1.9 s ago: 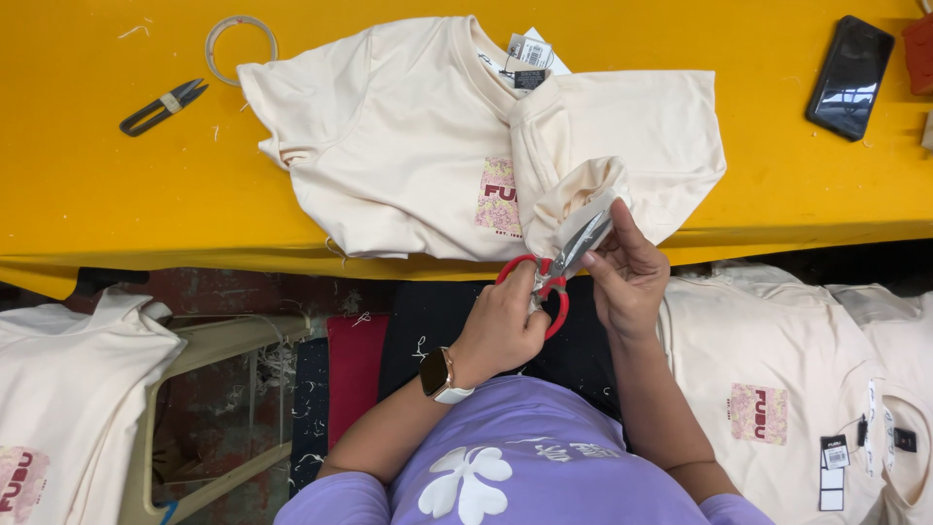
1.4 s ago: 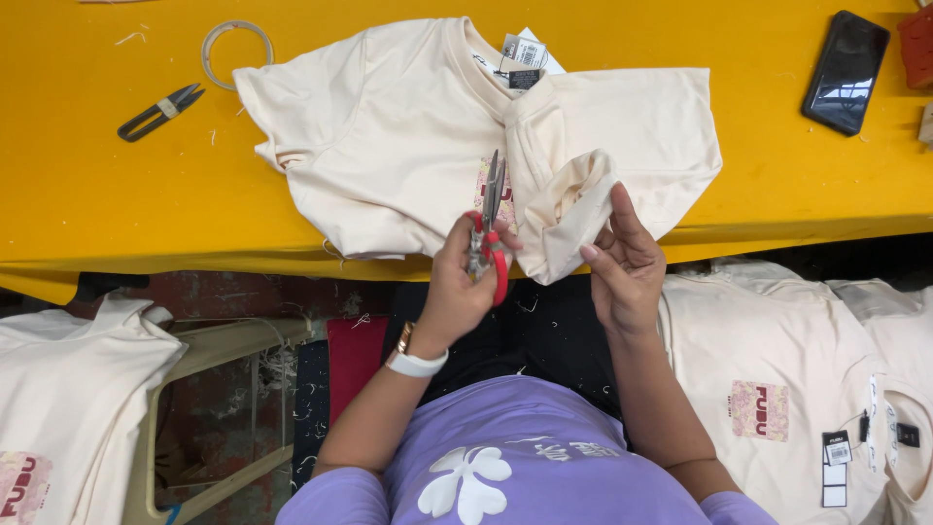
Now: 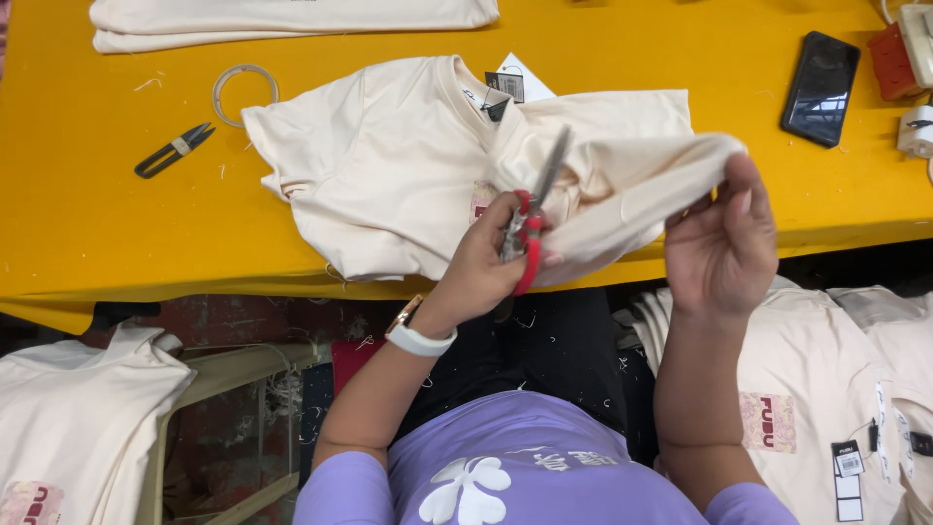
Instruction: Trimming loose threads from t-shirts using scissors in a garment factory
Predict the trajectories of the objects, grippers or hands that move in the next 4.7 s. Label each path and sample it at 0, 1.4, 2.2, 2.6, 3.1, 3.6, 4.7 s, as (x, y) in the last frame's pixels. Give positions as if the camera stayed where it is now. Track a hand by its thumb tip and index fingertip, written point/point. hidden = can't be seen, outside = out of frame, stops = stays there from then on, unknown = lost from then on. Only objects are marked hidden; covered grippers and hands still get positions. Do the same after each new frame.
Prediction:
red-handled scissors: (531, 216) (489, 253) (635, 136) (532, 225) (529, 270) (534, 270) (538, 286)
left hand: (559, 259)/(541, 214) (511, 266)/(508, 267) (638, 175)/(638, 147) (540, 254)/(531, 222) (549, 284)/(532, 272) (547, 295)/(530, 272) (537, 310)/(524, 295)
right hand: (738, 198)/(744, 161) (581, 334)/(584, 328) (608, 260)/(631, 256) (575, 258)/(631, 195) (647, 250)/(683, 170) (617, 243)/(654, 207) (605, 254)/(649, 198)

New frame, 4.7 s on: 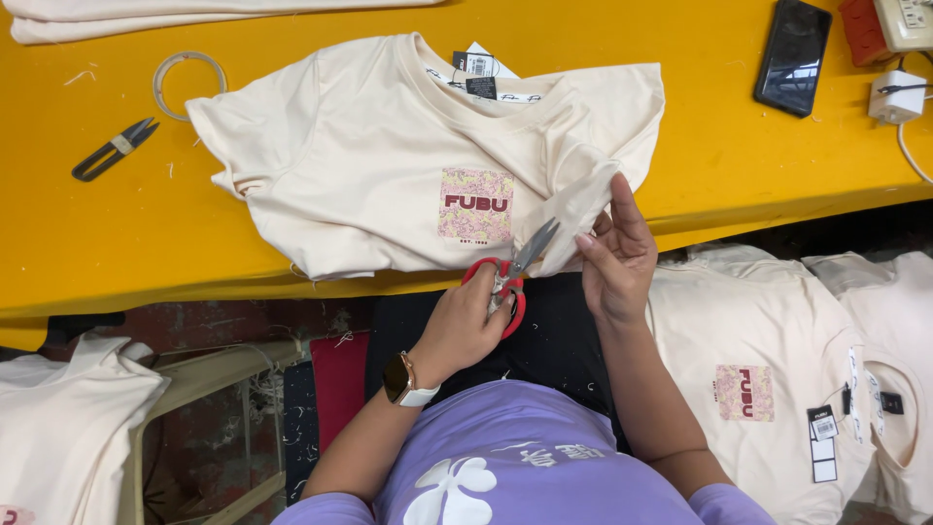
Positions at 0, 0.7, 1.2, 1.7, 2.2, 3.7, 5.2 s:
red-handled scissors: (512, 276) (525, 277) (529, 275) (539, 271) (540, 274) (542, 274) (527, 280)
left hand: (512, 300)/(499, 286) (513, 312)/(514, 283) (513, 310)/(517, 286) (522, 308)/(525, 285) (526, 311)/(529, 282) (527, 312)/(532, 284) (514, 320)/(516, 291)
right hand: (579, 240)/(621, 180) (574, 249)/(621, 190) (581, 245)/(622, 192) (575, 250)/(614, 195) (576, 256)/(611, 204) (573, 255)/(605, 207) (570, 248)/(598, 203)

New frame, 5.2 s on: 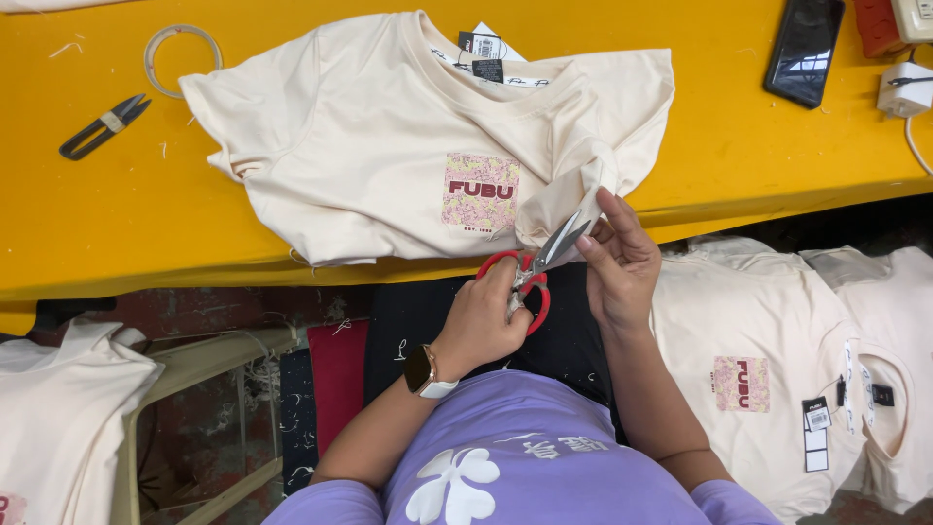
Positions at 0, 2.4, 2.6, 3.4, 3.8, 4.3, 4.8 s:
cream FUBU t-shirt: (432, 139) hidden (519, 120) (518, 64) (512, 44) (527, 55) (529, 64)
red-handled scissors: (532, 270) (128, 207) stops

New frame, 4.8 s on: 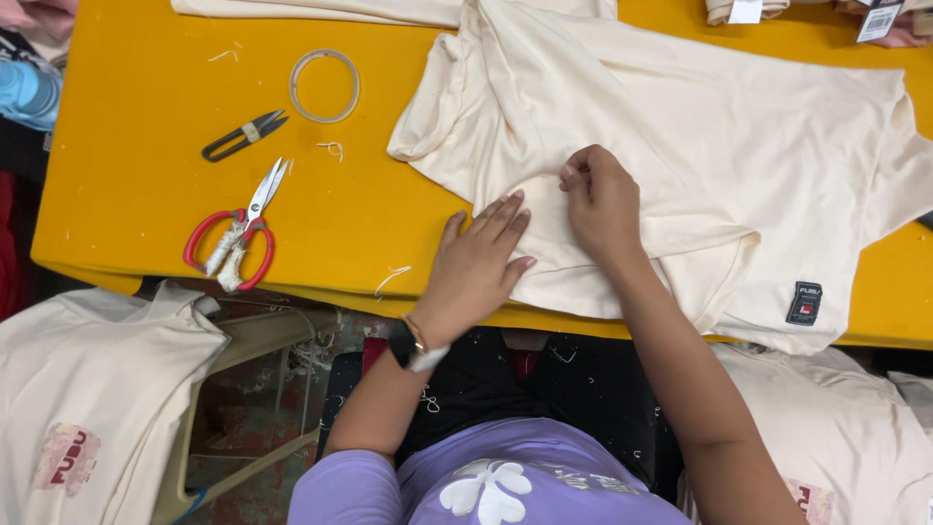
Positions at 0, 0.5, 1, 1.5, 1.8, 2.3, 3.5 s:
cream FUBU t-shirt: (663, 172) (669, 173) (671, 177) (667, 175) (669, 177) (666, 178) (639, 203)
black thread snips: (245, 136) (258, 137) (334, 88) (526, 187) (529, 180) (518, 166) hidden
left hand: (530, 259)/(529, 218) (263, 148)/(241, 145) (321, 119)/(342, 87) (527, 195)/(516, 182) (530, 189)/(517, 181) (527, 173)/(506, 172) (368, 229)/(349, 231)
right hand: (566, 172)/(568, 174) (568, 168)/(569, 170) (562, 184)/(560, 178) (560, 183)/(562, 175) (561, 184)/(562, 175) (552, 180)/(551, 179) (760, 323)/(810, 322)

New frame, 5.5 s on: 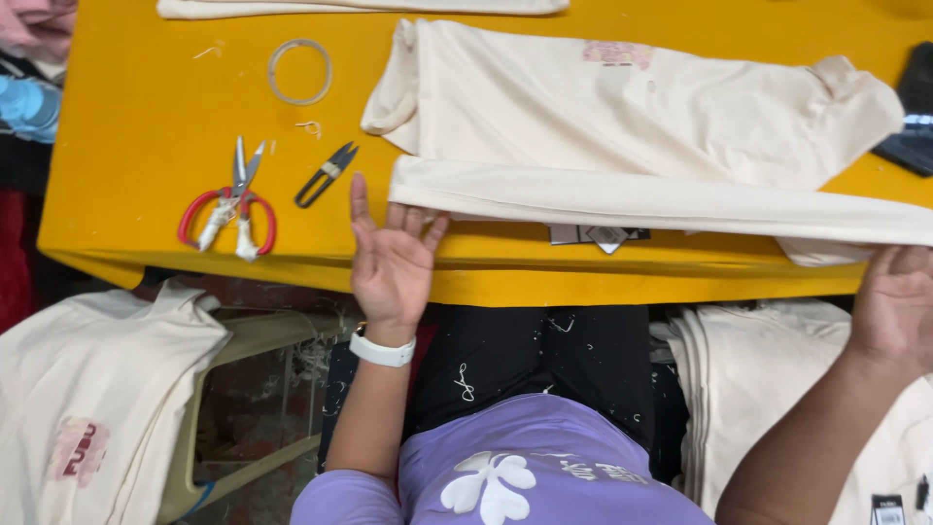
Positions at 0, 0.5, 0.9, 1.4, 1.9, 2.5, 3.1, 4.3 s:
cream FUBU t-shirt: (634, 139) (614, 148) (609, 175) (604, 156) (609, 154) (632, 134) (618, 136) (610, 130)
red-handled scissors: (236, 198) (236, 198) (236, 198) (236, 198) (236, 198) (236, 189) (274, 192) (606, 292)
left hand: (358, 228)/(356, 177) (376, 245)/(400, 198) (422, 273)/(416, 225) (380, 227)/(362, 204) (378, 207)/(367, 169) (270, 166)/(238, 165) (313, 224)/(299, 202) (586, 324)/(594, 297)

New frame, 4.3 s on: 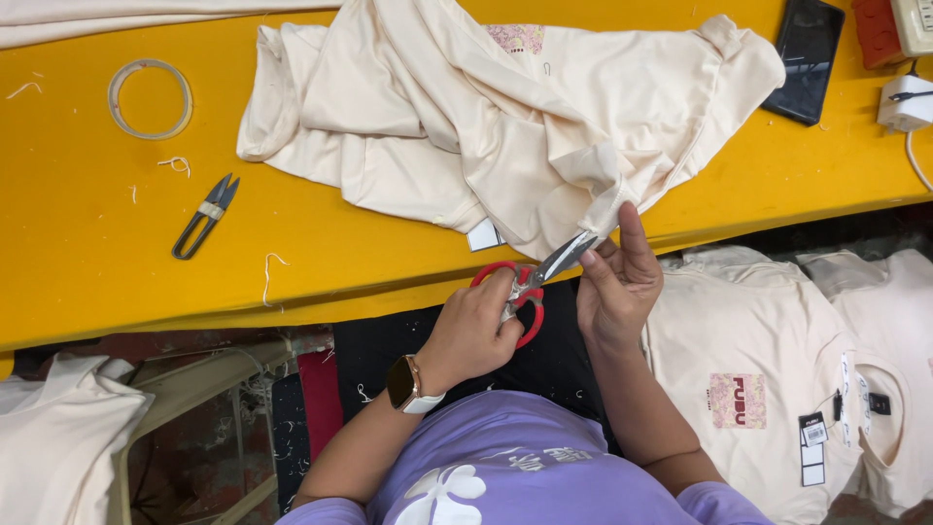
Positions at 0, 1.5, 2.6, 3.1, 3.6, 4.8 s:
red-handled scissors: (528, 283) (514, 290) (513, 281) (500, 279) (536, 230) (485, 260)
left hand: (512, 320)/(516, 291) (496, 325)/(501, 296) (489, 316)/(498, 278) (495, 312)/(492, 291) (528, 249)/(528, 227) (441, 279)/(464, 249)
right hand: (580, 256)/(629, 210) (578, 258)/(599, 216) (573, 261)/(597, 209) (572, 258)/(595, 214) (561, 258)/(578, 217) (559, 264)/(587, 215)

